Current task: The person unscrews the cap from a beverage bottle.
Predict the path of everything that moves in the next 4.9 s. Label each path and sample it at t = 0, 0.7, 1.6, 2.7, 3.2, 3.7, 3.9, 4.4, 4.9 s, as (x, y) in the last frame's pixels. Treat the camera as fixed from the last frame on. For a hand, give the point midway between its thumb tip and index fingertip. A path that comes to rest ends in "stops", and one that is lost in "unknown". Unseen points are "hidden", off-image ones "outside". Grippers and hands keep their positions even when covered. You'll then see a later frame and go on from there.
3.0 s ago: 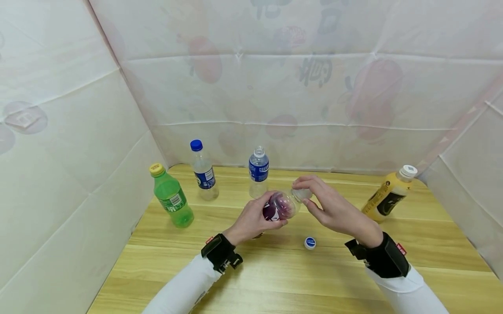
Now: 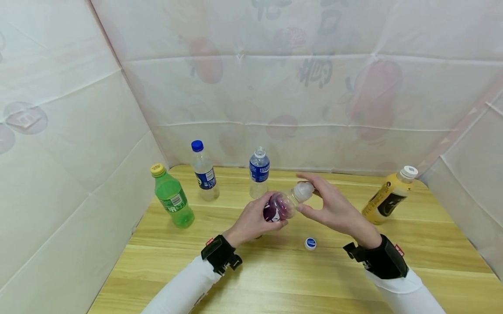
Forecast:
purple-label plastic bottle: (276, 208) (274, 209) (261, 200) (260, 201) (262, 200) (263, 199) (265, 200) (275, 202) (282, 199)
translucent wide bottle cap: (303, 190) (306, 191) (308, 202) (292, 237) (292, 244) stops
left hand: (281, 210) (278, 210) (264, 200) (263, 200) (264, 200) (266, 200) (269, 200) (279, 202) (274, 201)
right hand: (296, 191) (297, 191) (300, 206) (288, 241) (287, 251) (286, 237) (289, 214) (286, 195) (290, 189)

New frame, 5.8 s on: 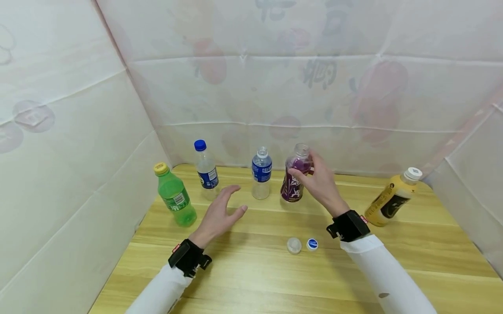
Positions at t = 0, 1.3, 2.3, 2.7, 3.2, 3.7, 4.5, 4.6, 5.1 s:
yellow bottle with black label: (391, 200) (391, 200) (391, 200) (391, 200) (391, 198) (387, 196) (341, 192) (334, 193) (309, 198)
small white bottle cap: (413, 174) (413, 174) (413, 174) (413, 174) (413, 172) (413, 171) (376, 172) (370, 174) (345, 178)
right hand: (294, 160) (311, 162) (401, 158) (411, 168) (401, 178) (397, 181) (355, 180) (348, 181) (325, 184)

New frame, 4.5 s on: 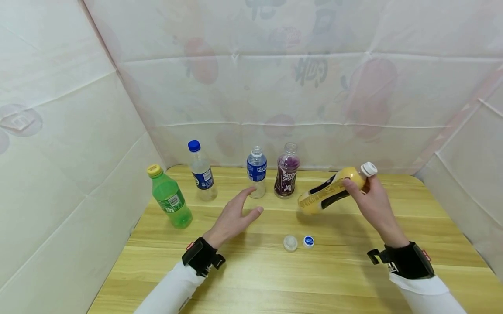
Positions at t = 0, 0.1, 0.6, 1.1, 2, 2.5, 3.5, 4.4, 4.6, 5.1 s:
yellow bottle with black label: (334, 189) (328, 190) (303, 196) (292, 199) (286, 201) (284, 204) stops
small white bottle cap: (369, 169) (362, 171) (338, 176) (321, 179) (313, 183) (311, 186) (302, 188) stops
left hand: (255, 198) (258, 199) (270, 201) (278, 206) (273, 209) (273, 210) (277, 208) stops
right hand: (348, 177) (341, 178) (319, 182) (302, 186) (311, 178) (305, 186) (298, 184) (295, 189) stops

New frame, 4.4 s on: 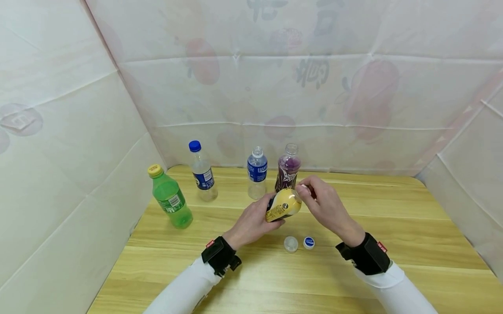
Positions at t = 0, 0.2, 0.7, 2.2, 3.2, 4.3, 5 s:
right hand: (295, 190) (295, 190) (294, 190) (293, 191) (300, 172) (297, 188) (295, 192)

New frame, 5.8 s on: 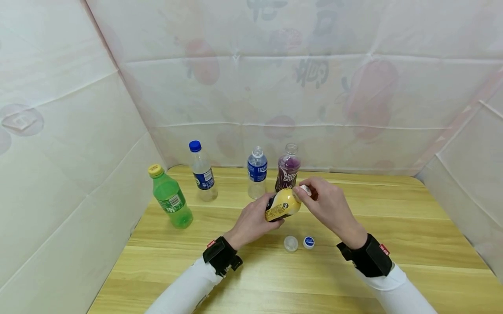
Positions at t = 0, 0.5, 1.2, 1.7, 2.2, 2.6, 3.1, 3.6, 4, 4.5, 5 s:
small white bottle cap: (304, 190) (303, 189) (302, 190) (303, 187) (306, 191) (304, 190) (304, 190) (307, 190) (307, 189) (322, 192) (324, 218)
right hand: (296, 191) (295, 191) (295, 192) (298, 183) (298, 193) (297, 191) (298, 191) (300, 193) (300, 190) (317, 193) (319, 222)

